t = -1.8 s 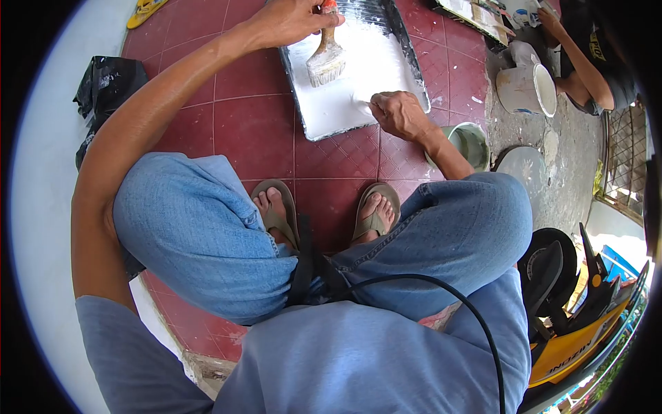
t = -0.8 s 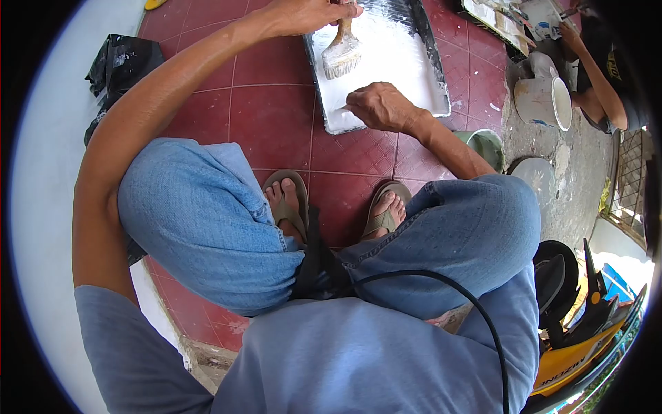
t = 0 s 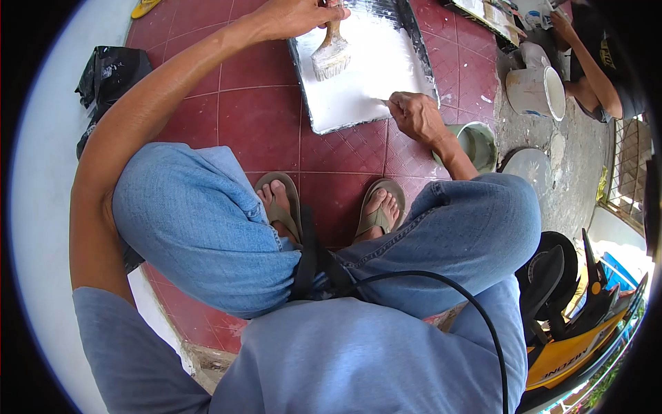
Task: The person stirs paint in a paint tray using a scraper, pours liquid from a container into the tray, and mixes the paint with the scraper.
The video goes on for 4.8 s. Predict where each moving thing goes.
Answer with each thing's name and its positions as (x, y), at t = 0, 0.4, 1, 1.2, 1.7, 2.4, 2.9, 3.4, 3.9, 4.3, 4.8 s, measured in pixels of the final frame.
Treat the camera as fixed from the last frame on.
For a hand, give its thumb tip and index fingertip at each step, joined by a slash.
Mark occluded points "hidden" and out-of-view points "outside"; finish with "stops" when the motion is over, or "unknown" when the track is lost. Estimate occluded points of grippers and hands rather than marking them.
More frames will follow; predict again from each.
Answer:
wooden paintbrush with red tip: (332, 46) (340, 46) (340, 46) (338, 44) (340, 34) (329, 34) (326, 35) (329, 36) stops
narrow metal scraper: (385, 101) (402, 105) (403, 97) (423, 88) (360, 95) (341, 92) (333, 112) (343, 95) (378, 98) (407, 93) (368, 110)
left hand: (343, 10)/(320, 15) (352, 18)/(337, 20) (350, 15)/(337, 17) (352, 13)/(334, 16) outside/(329, 1) outside outside/(313, 3) outside/(318, 2) outside/(321, 4) stops
right hand: (390, 103)/(395, 105) (409, 104)/(413, 106) (406, 97)/(410, 100) (424, 89)/(428, 93) (367, 97)/(374, 97) (343, 92)/(351, 92) (339, 111)/(348, 110) (347, 90)/(353, 95) (378, 101)/(385, 103) (415, 90)/(418, 93) (376, 111)/(381, 110)

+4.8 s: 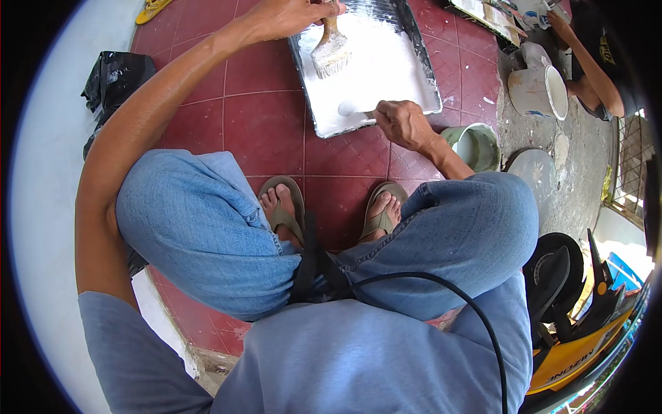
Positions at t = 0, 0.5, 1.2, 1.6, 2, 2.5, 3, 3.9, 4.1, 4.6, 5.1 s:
narrow metal scraper: (369, 114) (375, 92) (333, 113) (364, 104) (398, 92) (389, 106) (413, 92) (363, 102) (348, 110) (335, 110) (432, 88)
left hand: (337, 4)/(317, 10) (338, 7)/(317, 11) (334, 7)/(313, 10) (335, 6)/(313, 9) (338, 8)/(316, 13) (341, 11)/(320, 15) (342, 12)/(324, 17) (340, 9)/(324, 14) (336, 10)/(320, 17) (343, 12)/(321, 19) (343, 17)/(321, 22)
right hand: (377, 114)/(382, 114) (373, 94)/(382, 99) (335, 113)/(343, 110) (370, 103)/(376, 104) (404, 93)/(408, 96) (394, 106)/(399, 107) (417, 90)/(421, 95) (366, 101)/(376, 104) (350, 111)/(359, 110) (339, 115)/(346, 112) (435, 87)/(439, 87)

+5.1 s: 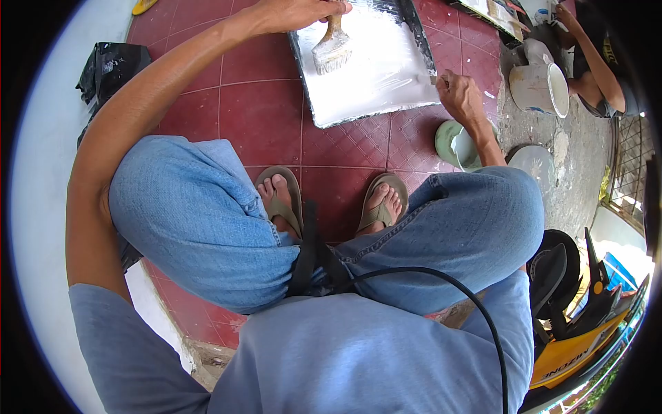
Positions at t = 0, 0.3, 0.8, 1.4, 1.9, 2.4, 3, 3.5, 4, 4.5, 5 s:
wooden paintbrush with red tip: (333, 40) (334, 42) (337, 40) (366, 33) (380, 39) (371, 45) (337, 49) (352, 59) (361, 69) (362, 65) (372, 32)
narrow metal scraper: (433, 80) (419, 90) (376, 95) (416, 77) (414, 66) (423, 81) (418, 87) (410, 84) (413, 80) (420, 80) (413, 85)
left hand: (346, 4)/(323, 9) (349, 3)/(327, 9) (349, 3)/(331, 8) outside/(356, 1) (396, 9)/(378, 11) (365, 4)/(356, 10) (301, 57)/(310, 61) (332, 66)/(327, 79) (344, 68)/(332, 80) (348, 63)/(333, 76) (354, 32)/(351, 38)
right hand: (437, 79)/(441, 79) (424, 92)/(429, 96) (384, 95)/(391, 98) (434, 79)/(428, 85) (427, 72)/(426, 74) (440, 87)/(432, 93) (439, 89)/(429, 95) (431, 83)/(423, 91) (428, 79)/(421, 85) (438, 81)/(435, 88) (423, 85)/(425, 83)

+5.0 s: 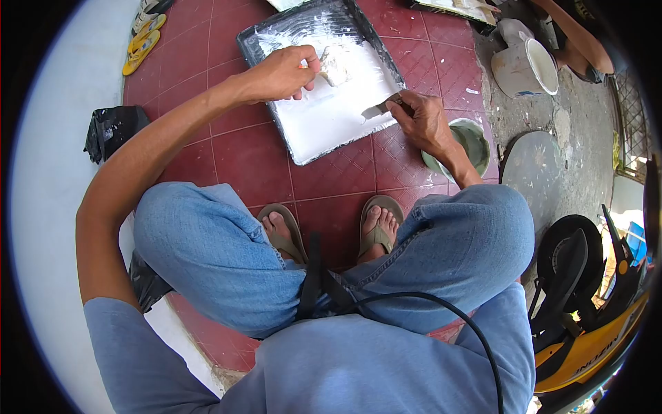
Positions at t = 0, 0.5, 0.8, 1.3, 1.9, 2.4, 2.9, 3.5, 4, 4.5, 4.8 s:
wooden paintbrush with red tip: (329, 67) (366, 66) (377, 51) (361, 68) (415, 55) (379, 78) (402, 86) (399, 78) (396, 87) (391, 50) (380, 35)
narrow metal scraper: (381, 108) (351, 105) (352, 96) (345, 102) (321, 83) (317, 79) (321, 90) (331, 101) (323, 99) (326, 112) (327, 110)
left hand: (312, 73)/(312, 78) (360, 93)/(349, 90) (358, 84)/(350, 87) (354, 89)/(345, 88) (312, 63)/(308, 65) (300, 64)/(298, 68) (301, 72)/(300, 76) (303, 105)/(310, 98) (296, 103)/(301, 97) (311, 105)/(312, 104) (311, 96)/(312, 99)
right hand: (390, 105)/(392, 103) (353, 95)/(358, 96) (361, 87)/(362, 70) (357, 76)/(350, 61) (413, 42)/(430, 50) (400, 66)/(401, 70) (413, 78)/(418, 79) (420, 65)/(417, 67) (406, 72)/(409, 77) (393, 27)/(398, 36) (387, 13)/(389, 21)

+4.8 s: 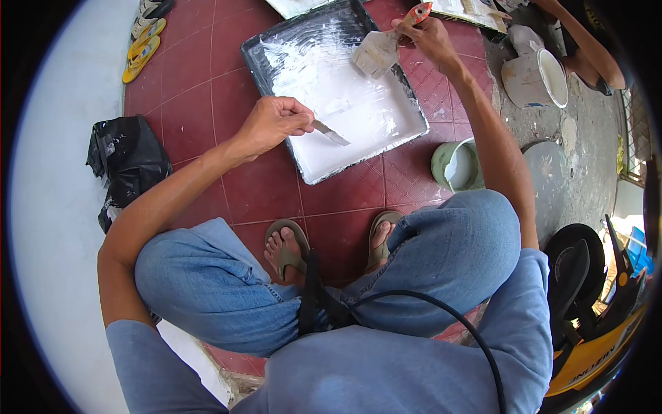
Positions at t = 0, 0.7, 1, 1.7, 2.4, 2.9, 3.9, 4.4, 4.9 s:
narrow metal scraper: (327, 131) (329, 116) (342, 122) (349, 120) (340, 120) (344, 120) (376, 107) (393, 86) (391, 118)
small green container: (460, 166) (460, 166) (466, 168) (473, 108) (437, 96) (469, 100) (527, 131) stops
left hand: (310, 117)/(312, 118) (305, 92)/(308, 95) (327, 98)/(327, 102) (337, 96)/(337, 99) (331, 97)/(331, 100) (326, 92)/(327, 98) (369, 81)/(364, 84) (339, 49)/(318, 33) (276, 91)/(280, 93)
right hand: (392, 22)/(394, 30) (503, 195)/(499, 206) (478, 187)/(470, 186) (492, 137)/(506, 122) (459, 118)/(488, 97) (486, 130)/(476, 130) (467, 106)/(467, 103) (397, 89)/(397, 85) (394, 118)/(397, 119)

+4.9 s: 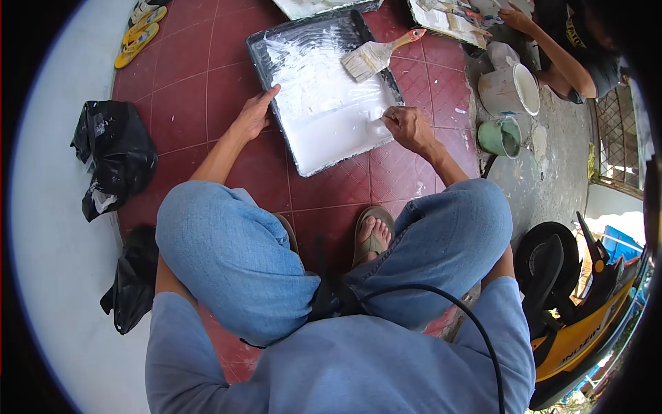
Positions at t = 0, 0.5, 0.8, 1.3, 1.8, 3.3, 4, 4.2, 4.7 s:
narrow metal scraper: (383, 119) (387, 113) (381, 115) (388, 119) (380, 114) (387, 110) (379, 105) (377, 113) (386, 97)
left hand: (280, 86)/(277, 90) (281, 100)/(284, 101) (281, 106)/(286, 103) (281, 111)/(286, 100) (286, 108)/(290, 95) (220, 140)/(219, 118) unknown
right hand: (386, 119)/(388, 120) (389, 112)/(390, 111) (386, 114)/(386, 113) (394, 117)/(393, 117) (390, 112)/(389, 112) (388, 107)/(393, 107) (382, 104)/(384, 103) (381, 113)/(383, 115) (390, 98)/(391, 100)

